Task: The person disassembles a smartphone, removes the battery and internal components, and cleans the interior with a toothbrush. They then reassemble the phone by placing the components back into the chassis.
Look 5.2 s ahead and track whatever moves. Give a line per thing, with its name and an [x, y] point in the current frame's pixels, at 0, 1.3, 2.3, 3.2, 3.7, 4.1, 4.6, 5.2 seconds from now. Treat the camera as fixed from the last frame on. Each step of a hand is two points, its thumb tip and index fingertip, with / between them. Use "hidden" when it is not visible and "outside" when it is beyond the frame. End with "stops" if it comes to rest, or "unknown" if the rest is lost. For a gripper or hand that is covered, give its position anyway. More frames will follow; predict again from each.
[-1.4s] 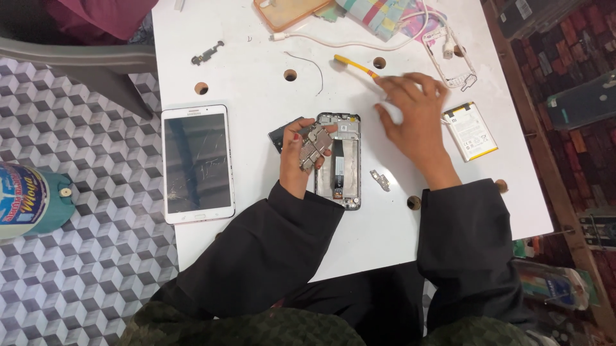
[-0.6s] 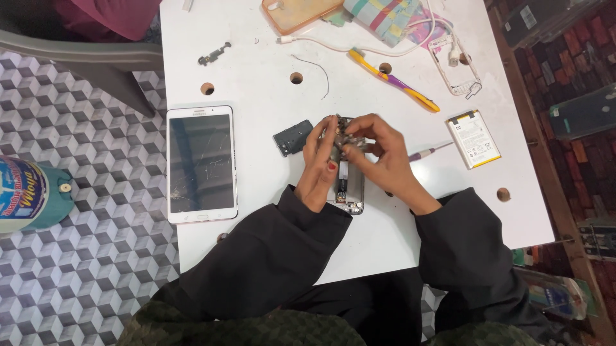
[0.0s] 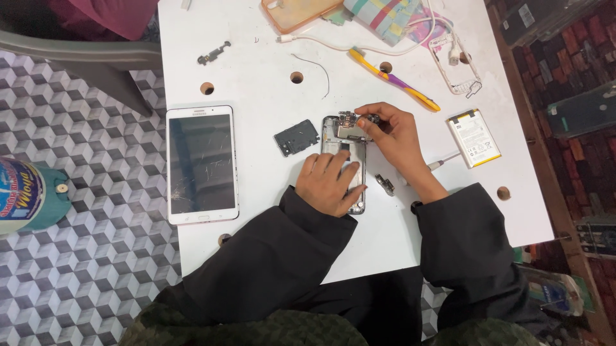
phone motherboard with metal shields: [353, 128] [340, 130] stops
left hand: [359, 186]/[355, 166] [351, 174]/[348, 164] [348, 167]/[333, 140] stops
right hand: [360, 124]/[357, 114] [382, 130]/[379, 121] [337, 126]/[332, 119] [344, 116]/[338, 115] [343, 115]/[330, 100] [349, 118]/[330, 102] stops

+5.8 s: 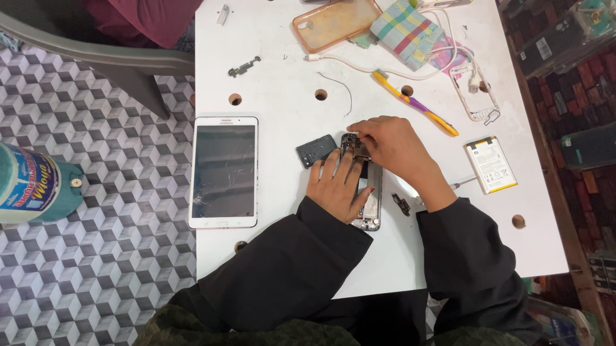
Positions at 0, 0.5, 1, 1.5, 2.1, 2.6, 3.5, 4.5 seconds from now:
left hand: [370, 187]/[357, 159] [370, 186]/[358, 157] [371, 186]/[360, 158] [324, 154]/[316, 127] [325, 145]/[320, 119] [327, 150]/[319, 124] [315, 150]/[315, 148] [340, 157]/[338, 154]
right hand: [363, 137]/[351, 128] [367, 138]/[353, 117] [365, 137]/[355, 118] [374, 126]/[363, 116] [366, 146]/[361, 128] [352, 146]/[344, 133] [352, 146]/[343, 138] [344, 159]/[340, 159]

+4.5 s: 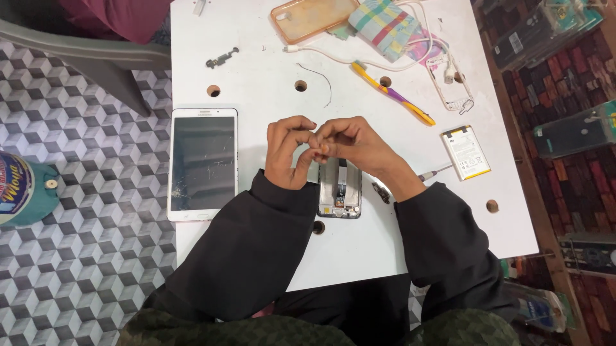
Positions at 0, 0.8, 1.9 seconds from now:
left hand: [317, 145]/[315, 142] [305, 146]/[304, 130] [310, 144]/[307, 129]
right hand: [321, 147]/[318, 147] [400, 119]/[394, 114] [441, 112]/[445, 93]

